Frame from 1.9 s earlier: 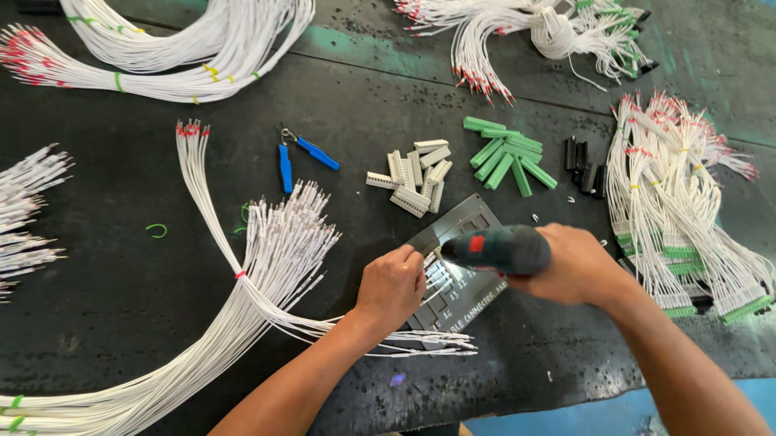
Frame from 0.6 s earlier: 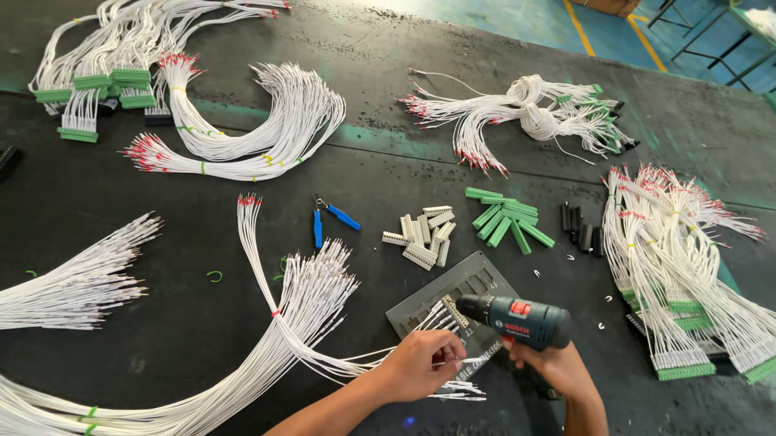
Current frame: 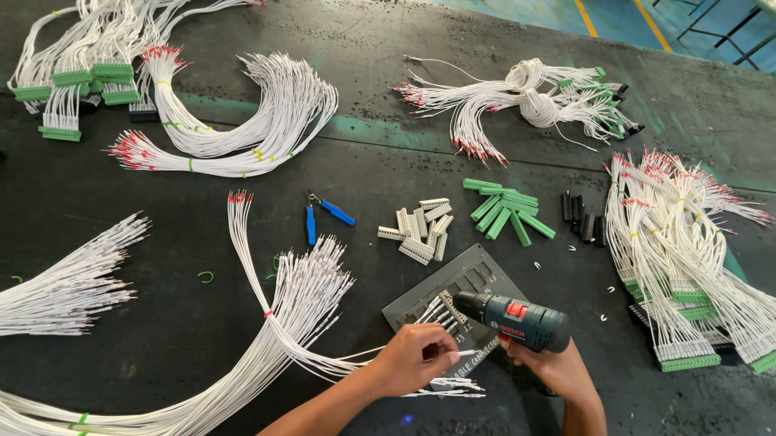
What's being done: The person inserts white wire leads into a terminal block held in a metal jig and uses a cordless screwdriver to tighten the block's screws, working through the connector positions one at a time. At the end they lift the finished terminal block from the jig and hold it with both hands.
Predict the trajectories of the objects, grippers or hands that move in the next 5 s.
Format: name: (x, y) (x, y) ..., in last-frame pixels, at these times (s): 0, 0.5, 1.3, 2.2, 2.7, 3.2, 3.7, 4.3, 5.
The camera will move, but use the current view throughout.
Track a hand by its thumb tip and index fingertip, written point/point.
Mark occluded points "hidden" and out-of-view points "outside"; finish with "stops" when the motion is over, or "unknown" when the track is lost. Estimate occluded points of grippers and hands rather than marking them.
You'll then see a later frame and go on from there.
teal Bosch cordless screwdriver: (517, 320) (516, 324) (519, 328) (521, 331) (520, 331) (521, 332) (521, 334) (523, 336) (550, 353)
left hand: (455, 358)/(449, 355) (439, 345)/(434, 347) (442, 340)/(437, 334) (443, 347)/(434, 352) (441, 348)/(434, 350) (440, 351)/(437, 351) (442, 354)/(441, 352) (445, 333)/(439, 332) (446, 337)/(440, 334)
right hand: (504, 345)/(506, 335) (505, 349)/(508, 340) (507, 352)/(512, 343) (508, 357)/(511, 342) (509, 356)/(512, 341) (508, 356)/(511, 341) (508, 357)/(512, 342) (509, 365)/(515, 353) (543, 389)/(543, 371)

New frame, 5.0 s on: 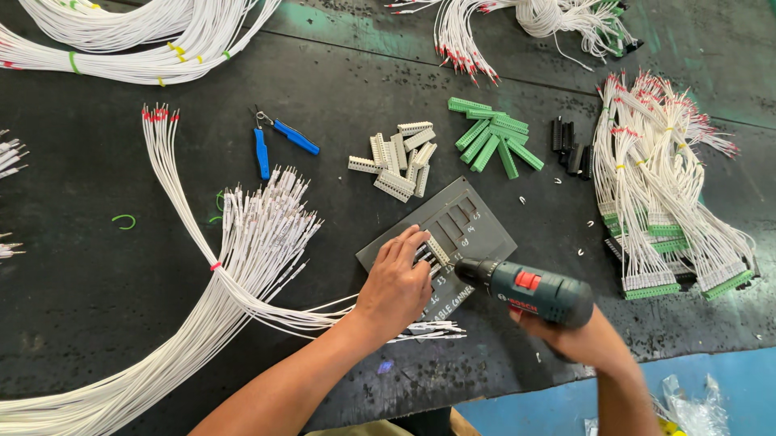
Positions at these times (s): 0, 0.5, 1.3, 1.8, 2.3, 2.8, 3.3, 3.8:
teal Bosch cordless screwdriver: (529, 289) (501, 270) (529, 287) (523, 296) (524, 299) (526, 300) stops
left hand: (425, 278)/(418, 275) (424, 280)/(420, 277) (434, 324)/(426, 322) (436, 312)/(434, 306) (438, 300)/(430, 297) (434, 295)/(432, 299) (421, 280)/(414, 281) (409, 270)/(403, 272)
right hand: (519, 323)/(519, 307) (522, 299)/(530, 278) (517, 312)/(514, 301) (509, 317)/(514, 300) stops

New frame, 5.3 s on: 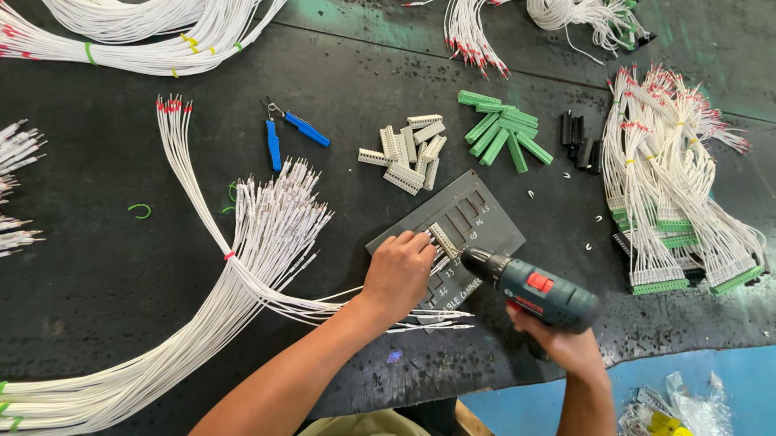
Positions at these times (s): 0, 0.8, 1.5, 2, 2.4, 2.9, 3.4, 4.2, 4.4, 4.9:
teal Bosch cordless screwdriver: (537, 291) (508, 245) (523, 269) (521, 269) (525, 270) (535, 274) (536, 277) (528, 279) (530, 279) (520, 266)
left hand: (420, 269)/(424, 266) (423, 271)/(427, 268) (449, 314)/(442, 310) (448, 289)/(441, 284) (423, 268)/(418, 270) (414, 256)/(408, 259) (417, 259)/(412, 264) (421, 263)/(417, 265) stops
right hand: (513, 315)/(519, 301) (518, 278)/(521, 254) (513, 301)/(509, 283) (507, 295)/(508, 283) (510, 297)/(511, 285) (516, 299)/(518, 288) (517, 302)/(520, 290) (513, 305)/(513, 292) (514, 306)/(513, 293) (508, 295)/(509, 277)

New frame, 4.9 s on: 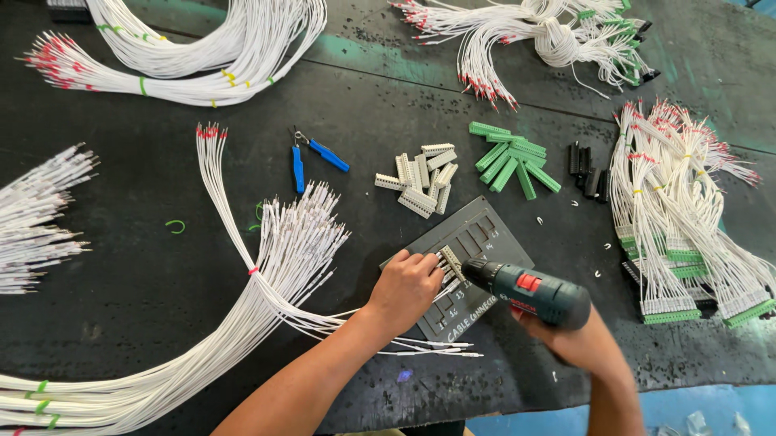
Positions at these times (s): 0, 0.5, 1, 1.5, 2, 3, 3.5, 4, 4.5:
teal Bosch cordless screwdriver: (530, 292) (500, 258) (520, 273) (517, 286) (519, 294) (523, 297) (524, 298) (525, 298) (532, 301)
left hand: (433, 283)/(430, 284) (429, 282)/(427, 286) (430, 280)/(428, 280) (453, 346)/(444, 338) (451, 351)/(443, 343) (457, 329)/(454, 318) (449, 302)/(443, 299) (437, 290)/(436, 289) (427, 274)/(421, 275)
right hand: (518, 321)/(519, 303) (521, 287)/(524, 265) (514, 303)/(513, 280) (506, 310)/(509, 301) (505, 321)/(511, 305) (509, 321)/(513, 304) (510, 319)/(513, 303) (512, 320)/(516, 305) (516, 323)/(520, 309)

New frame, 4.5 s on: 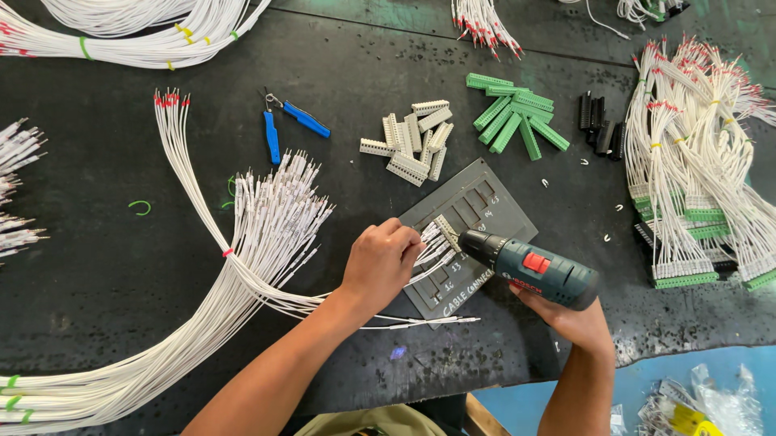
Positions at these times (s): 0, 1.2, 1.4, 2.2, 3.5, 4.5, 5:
teal Bosch cordless screwdriver: (535, 269) (533, 275) (533, 275) (534, 268) (535, 268) (550, 270) (553, 282)
left hand: (421, 245)/(415, 247) (441, 252)/(434, 250) (439, 249)/(432, 249) (419, 230)/(412, 231) (416, 253)/(416, 252) (423, 253)/(425, 250) (430, 250)/(421, 254)
right hand: (518, 291)/(522, 277) (515, 296)/(520, 280) (515, 295)/(518, 279) (518, 292)/(521, 277) (518, 290)/(522, 276) (524, 296)/(527, 286) (527, 308)/(528, 298)

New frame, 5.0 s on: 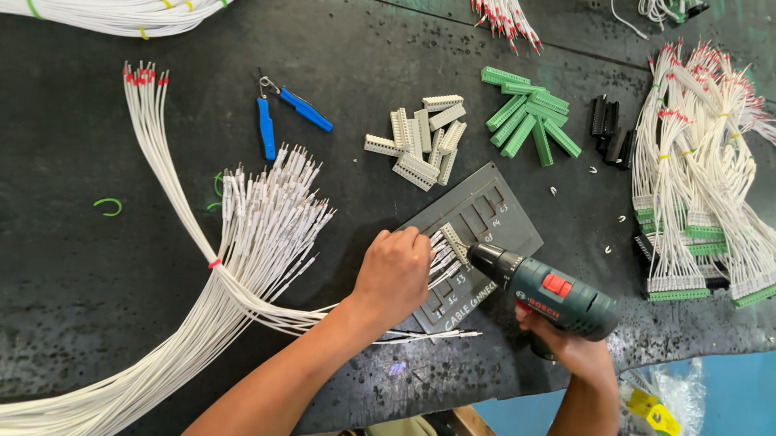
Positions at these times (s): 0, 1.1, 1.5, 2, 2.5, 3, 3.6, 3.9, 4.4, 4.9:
teal Bosch cordless screwdriver: (552, 292) (542, 302) (532, 286) (510, 241) (525, 251) (517, 258) (521, 265) (526, 263) stops
left hand: (431, 256)/(421, 260) (432, 260)/(424, 264) (432, 254)/(422, 258) (426, 252)/(420, 254) (450, 309)/(442, 300) (442, 324)/(432, 319) (447, 339)/(444, 324) (453, 329)/(445, 321) (423, 253)/(420, 251) (412, 246)/(409, 247)
right hand: (523, 316)/(525, 306) (516, 325)/(521, 308) (511, 311)/(516, 292) (524, 275)/(536, 249) (516, 283)/(515, 257) (500, 286)/(504, 275) (505, 293)/(509, 281) (507, 288)/(511, 277) stops

